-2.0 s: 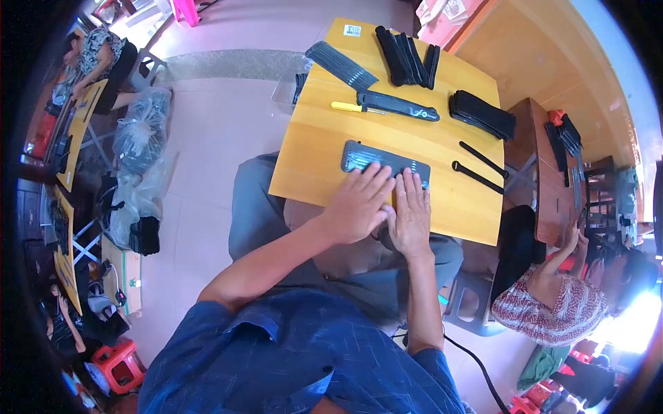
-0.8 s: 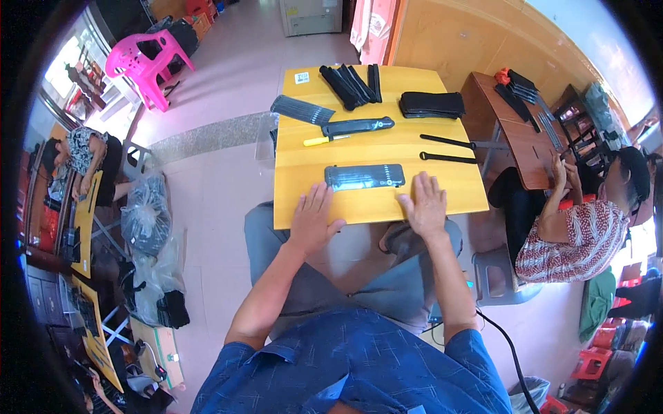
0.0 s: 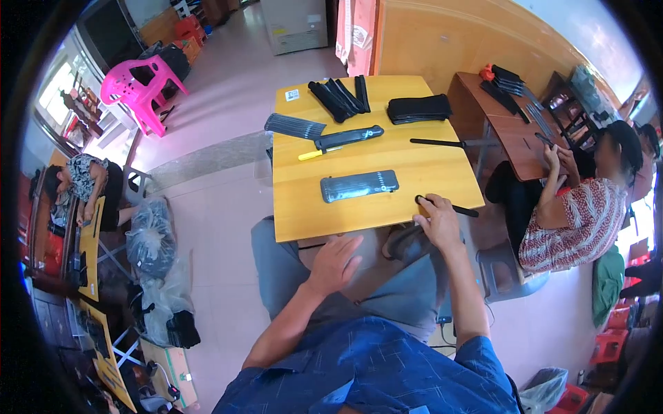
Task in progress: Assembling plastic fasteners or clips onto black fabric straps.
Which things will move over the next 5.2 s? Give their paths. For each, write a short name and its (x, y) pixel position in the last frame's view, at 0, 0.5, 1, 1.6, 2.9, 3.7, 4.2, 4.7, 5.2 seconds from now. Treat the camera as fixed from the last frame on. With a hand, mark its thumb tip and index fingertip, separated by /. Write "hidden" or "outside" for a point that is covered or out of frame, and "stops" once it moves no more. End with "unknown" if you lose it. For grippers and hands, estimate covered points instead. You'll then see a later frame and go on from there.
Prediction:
single black strap: (449, 206) (433, 224) (359, 234) (363, 213) (361, 200) stops
left hand: (359, 260)/(361, 237) (364, 251)/(364, 234) (355, 243)/(352, 237) (329, 219)/(326, 222) (325, 207)/(320, 212) stops
right hand: (417, 217)/(423, 198) (417, 225)/(411, 220) (367, 237)/(363, 228) (401, 211)/(401, 209) (402, 195)/(402, 195) unknown

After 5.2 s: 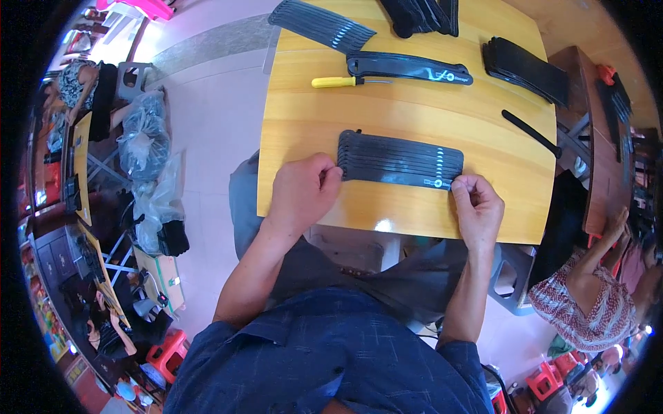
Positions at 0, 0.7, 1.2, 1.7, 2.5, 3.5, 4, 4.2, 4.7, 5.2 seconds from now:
left hand: (337, 169)/(329, 173) (336, 171)/(329, 177) (340, 169)/(332, 174) (337, 169)/(329, 174) (338, 169)/(330, 174) (341, 166)/(332, 161) (422, 244)/(429, 187) (407, 230)/(402, 170) (368, 210)/(347, 156) (372, 207)/(361, 152)
right hand: (456, 181)/(456, 183) (458, 181)/(456, 184) (458, 180)/(458, 184) (458, 180)/(457, 185) (456, 180)/(457, 183) (454, 176)/(465, 175) (420, 193)/(440, 159) stops

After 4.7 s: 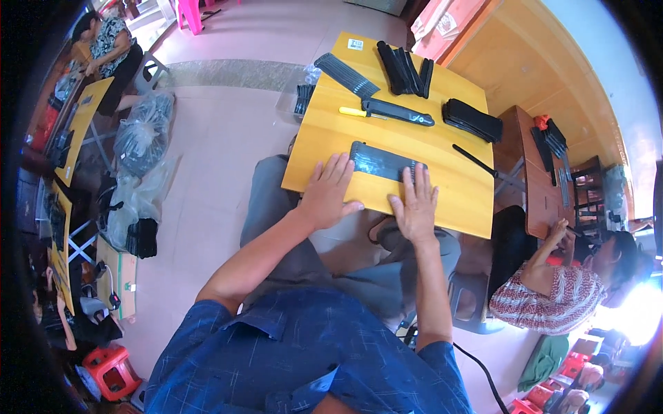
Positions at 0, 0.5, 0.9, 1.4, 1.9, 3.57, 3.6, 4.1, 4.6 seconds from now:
single black strap: (476, 160) (476, 160) (476, 160) (473, 168) (462, 221) (381, 204) (382, 202) (387, 183) (387, 181)
left hand: (359, 206)/(350, 163) (362, 205)/(359, 163) (350, 205)/(344, 161) (339, 227)/(335, 189) (350, 238)/(356, 207) (340, 196)/(342, 200) (340, 195)/(341, 198) (343, 175)/(339, 179) (345, 172)/(339, 176)

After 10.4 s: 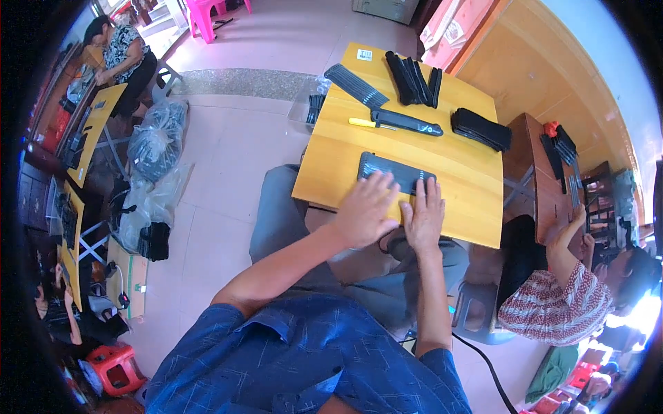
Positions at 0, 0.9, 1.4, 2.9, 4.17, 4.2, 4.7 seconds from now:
sheet of overlapping black straps: (398, 173) (398, 173) (398, 173) (501, 175) (384, 191) (383, 191) (401, 198)
left hand: (392, 218)/(391, 184) (369, 214)/(364, 171) (362, 183)/(347, 167) (448, 148)/(420, 166) (354, 146)/(360, 161) (354, 142)/(361, 159) (402, 144)/(401, 153)
right hand: (405, 203)/(422, 181) (390, 210)/(408, 183) (418, 211)/(440, 196) (434, 211)/(447, 199) (403, 237)/(404, 223) (397, 238)/(398, 224) (404, 238)/(406, 230)

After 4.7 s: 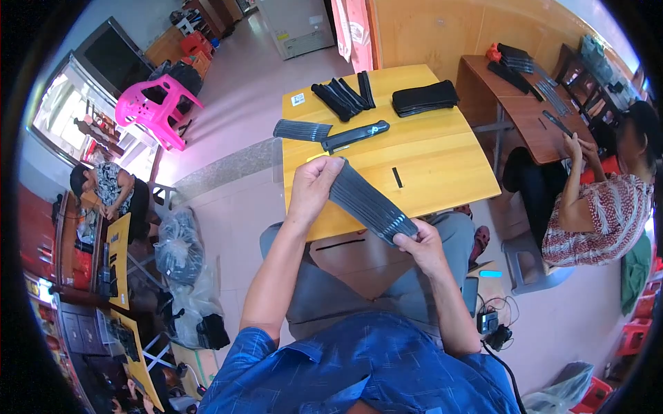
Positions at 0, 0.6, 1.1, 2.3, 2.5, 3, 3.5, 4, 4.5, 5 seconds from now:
sheet of overlapping black straps: (371, 204) (381, 170) (389, 119) (424, 100) (423, 100) (433, 99) (431, 98) (431, 99) (425, 101) (422, 96)
left hand: (338, 162)/(345, 169) (405, 190)/(366, 160) (402, 147)/(382, 96) (428, 117)/(426, 85) (429, 116)/(421, 83) (436, 118)/(430, 78) (433, 110)/(432, 84) (437, 118)/(430, 86) (407, 108)/(398, 100) (360, 139)/(357, 131)
right hand: (393, 235)/(393, 228) (382, 217)/(389, 206) (394, 211)/(399, 191) (401, 212)/(404, 196) (400, 213)/(403, 196) (400, 212)/(403, 196) (399, 213)/(401, 197) (399, 214)/(401, 197) (406, 212)/(407, 197) (409, 199)/(410, 193)

